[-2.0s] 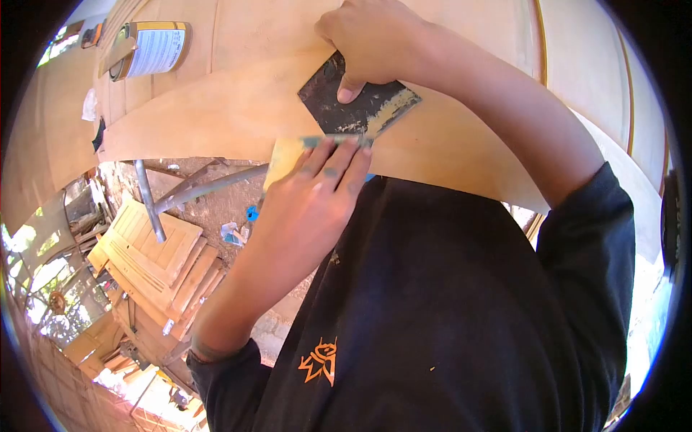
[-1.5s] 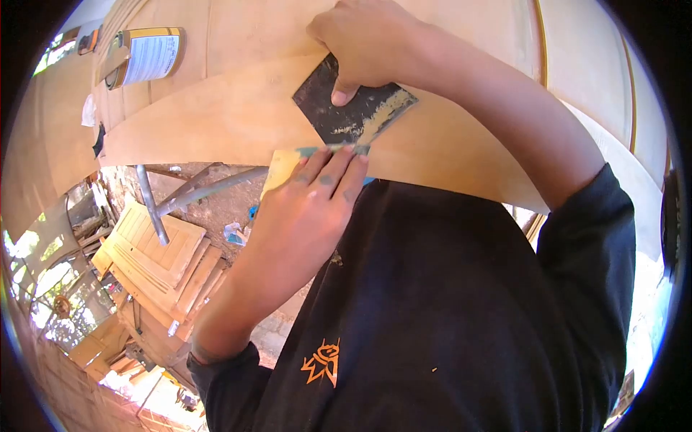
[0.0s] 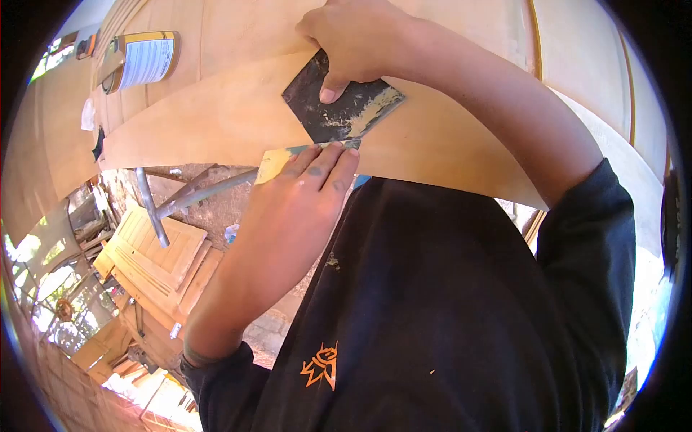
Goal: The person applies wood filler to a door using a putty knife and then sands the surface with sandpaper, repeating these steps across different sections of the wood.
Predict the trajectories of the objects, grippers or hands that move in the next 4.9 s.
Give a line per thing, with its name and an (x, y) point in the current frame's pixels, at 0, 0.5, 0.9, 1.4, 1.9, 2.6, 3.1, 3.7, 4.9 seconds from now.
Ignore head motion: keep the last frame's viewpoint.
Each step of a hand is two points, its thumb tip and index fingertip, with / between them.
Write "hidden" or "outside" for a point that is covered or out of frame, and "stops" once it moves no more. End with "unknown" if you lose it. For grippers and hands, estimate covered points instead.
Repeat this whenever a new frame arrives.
black square putty scraper: (339, 99) (340, 98) (339, 98) (339, 96) (324, 92) (322, 102) (322, 103) (318, 100) (418, 43)
yellow-stained putty scraper: (301, 170) (301, 169) (310, 152) (313, 146) (284, 163) (252, 225) (261, 231) (253, 228) (250, 247)
left hand: (310, 190)/(354, 146) (330, 187)/(345, 148) (321, 177)/(364, 138) (326, 171)/(371, 129) (288, 184)/(315, 135) (257, 225)/(258, 190) (267, 226)/(268, 191) (260, 224)/(258, 192) (256, 246)/(245, 219)
right hand: (336, 94)/(336, 43) (331, 88)/(331, 43) (336, 88)/(336, 44) (336, 90)/(334, 44) (314, 78)/(312, 33) (327, 97)/(305, 46) (323, 100)/(308, 46) (318, 91)/(302, 48) (435, 30)/(465, 35)

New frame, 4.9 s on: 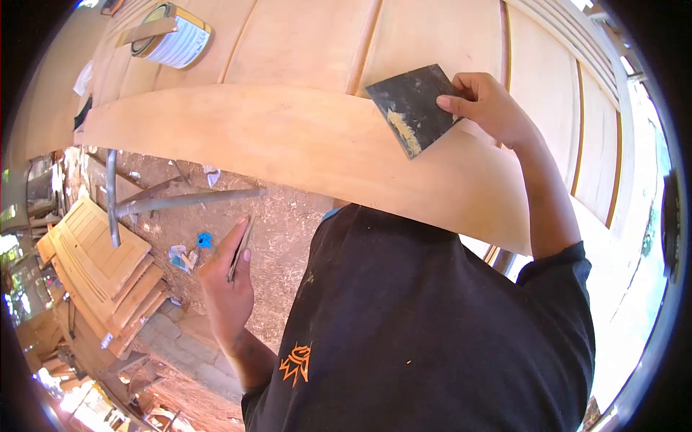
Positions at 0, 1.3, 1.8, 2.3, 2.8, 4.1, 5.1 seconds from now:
black square putty scraper: (417, 108) (342, 170) (326, 144) (341, 158) stops
yellow-stained putty scraper: (240, 249) (257, 229) (251, 210) (267, 218) (272, 225) (281, 213) (293, 198)
left hand: (247, 249)/(241, 222) (260, 250)/(267, 211) (270, 226)/(275, 182) (284, 234)/(300, 193) (292, 239)/(302, 193) (310, 223)/(311, 187) (301, 211)/(325, 173)
right hand: (434, 101)/(452, 108) (370, 218)/(344, 179) (343, 210)/(322, 150) (357, 212)/(338, 180) (356, 204)/(341, 182) (361, 198)/(340, 175) (356, 198)/(347, 181)

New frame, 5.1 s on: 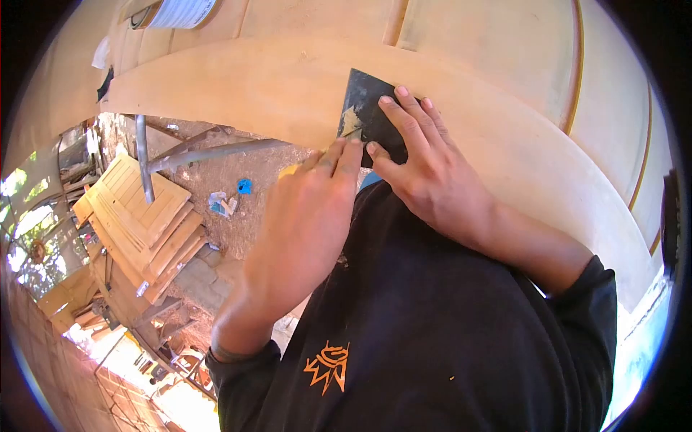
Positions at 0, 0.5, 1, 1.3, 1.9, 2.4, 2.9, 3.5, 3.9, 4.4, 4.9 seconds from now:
yellow-stained putty scraper: (315, 171) (320, 143) (318, 155) (317, 151) (321, 152) (325, 133) (328, 128) (324, 137) (323, 128) (322, 113) (284, 159)
left hand: (324, 186)/(355, 141) (324, 167)/(359, 119) (332, 181)/(349, 136) (324, 180)/(358, 133) (328, 177)/(361, 131) (337, 155)/(370, 108) (334, 150)/(362, 106) (326, 155)/(356, 113) (330, 145)/(358, 105) (327, 124)/(358, 89) (288, 178)/(313, 137)

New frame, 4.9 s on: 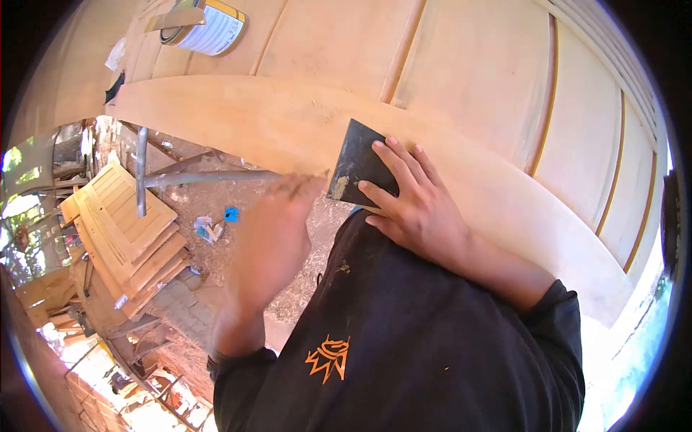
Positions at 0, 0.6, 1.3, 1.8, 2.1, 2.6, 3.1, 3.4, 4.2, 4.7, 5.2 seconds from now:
black square putty scraper: (371, 167) (372, 170) (373, 180) (376, 181) stops
yellow-stained putty scraper: (292, 192) (294, 222) (308, 221) (312, 210) (310, 215) (312, 211) (312, 211) (316, 207) (317, 217) (319, 210) (324, 197)
left hand: (293, 209)/(318, 176) (301, 238)/(323, 201) (327, 240)/(336, 202) (314, 234)/(340, 196) (310, 235)/(338, 197) (312, 232)/(342, 193) (326, 232)/(338, 196) (329, 229)/(343, 193) (316, 236)/(345, 199) (326, 230)/(341, 193) (327, 220)/(355, 178)
right hand: (375, 218)/(368, 183) (375, 211)/(382, 167) (371, 217)/(381, 154) stops

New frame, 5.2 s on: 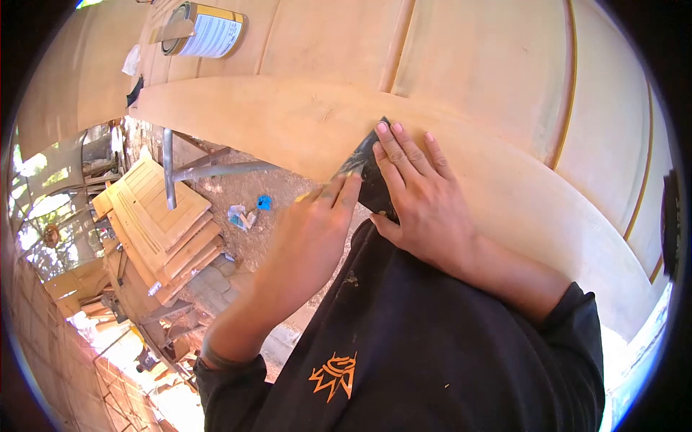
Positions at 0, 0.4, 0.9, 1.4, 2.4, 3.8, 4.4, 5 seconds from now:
black square putty scraper: (382, 175) (383, 179) (371, 193) (367, 199) (369, 198) (289, 104) (279, 137) (358, 169)
yellow-stained putty scraper: (323, 194) (315, 212) (313, 215) (317, 204) (304, 202) (249, 235) (280, 320) (247, 263)
left hand: (327, 217)/(354, 174) (318, 233)/(342, 189) (336, 236)/(335, 193) (328, 221)/(343, 177) (314, 214)/(333, 181) (250, 244)/(243, 217) (275, 320)/(267, 306) (246, 269)/(237, 246)
right hand: (380, 212)/(382, 148) (381, 226)/(383, 152) (387, 222)/(368, 194) (379, 222)/(370, 196) (381, 224)/(375, 204) (319, 129)/(310, 117) (318, 184)/(309, 171) (381, 189)/(349, 172)

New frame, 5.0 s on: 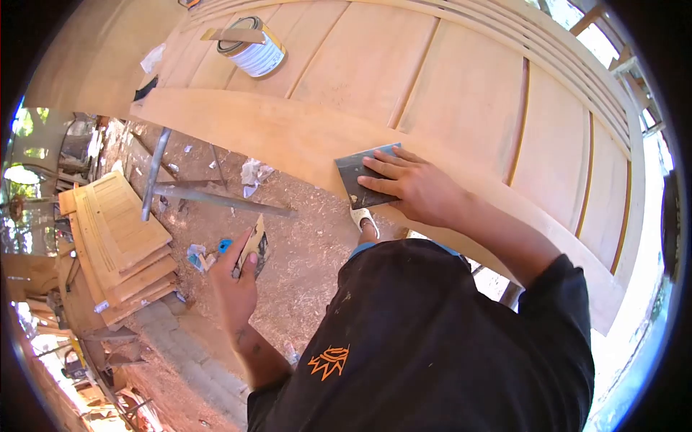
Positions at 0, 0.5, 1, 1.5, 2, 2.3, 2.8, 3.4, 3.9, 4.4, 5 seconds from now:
black square putty scraper: (371, 176) (379, 170) (375, 182) (388, 190) (388, 188) (387, 187) (387, 188) (387, 188) (388, 190) (388, 189) (388, 198)
yellow-stained putty scraper: (253, 251) (290, 231) (339, 214) (348, 194) (376, 204) (379, 208) (385, 205) (389, 201) (383, 204) (389, 198) (310, 226)
left hand: (251, 256)/(247, 232) (294, 233)/(299, 209) (357, 223)/(369, 193) (362, 215)/(377, 187) (392, 223)/(408, 200) (397, 224)/(415, 202) (397, 221)/(417, 202) (396, 212)/(423, 194) (390, 215)/(418, 200) (393, 211)/(422, 196) (309, 228)/(326, 201)
right hand: (385, 194)/(364, 177) (390, 163)/(399, 143) (390, 165)/(403, 154) (392, 166)/(409, 153) (392, 170)/(408, 138) (391, 170)/(408, 137) (393, 171)/(404, 135) (392, 170)/(404, 136) (393, 170)/(403, 134) (392, 168)/(406, 139) (391, 189)/(411, 161)

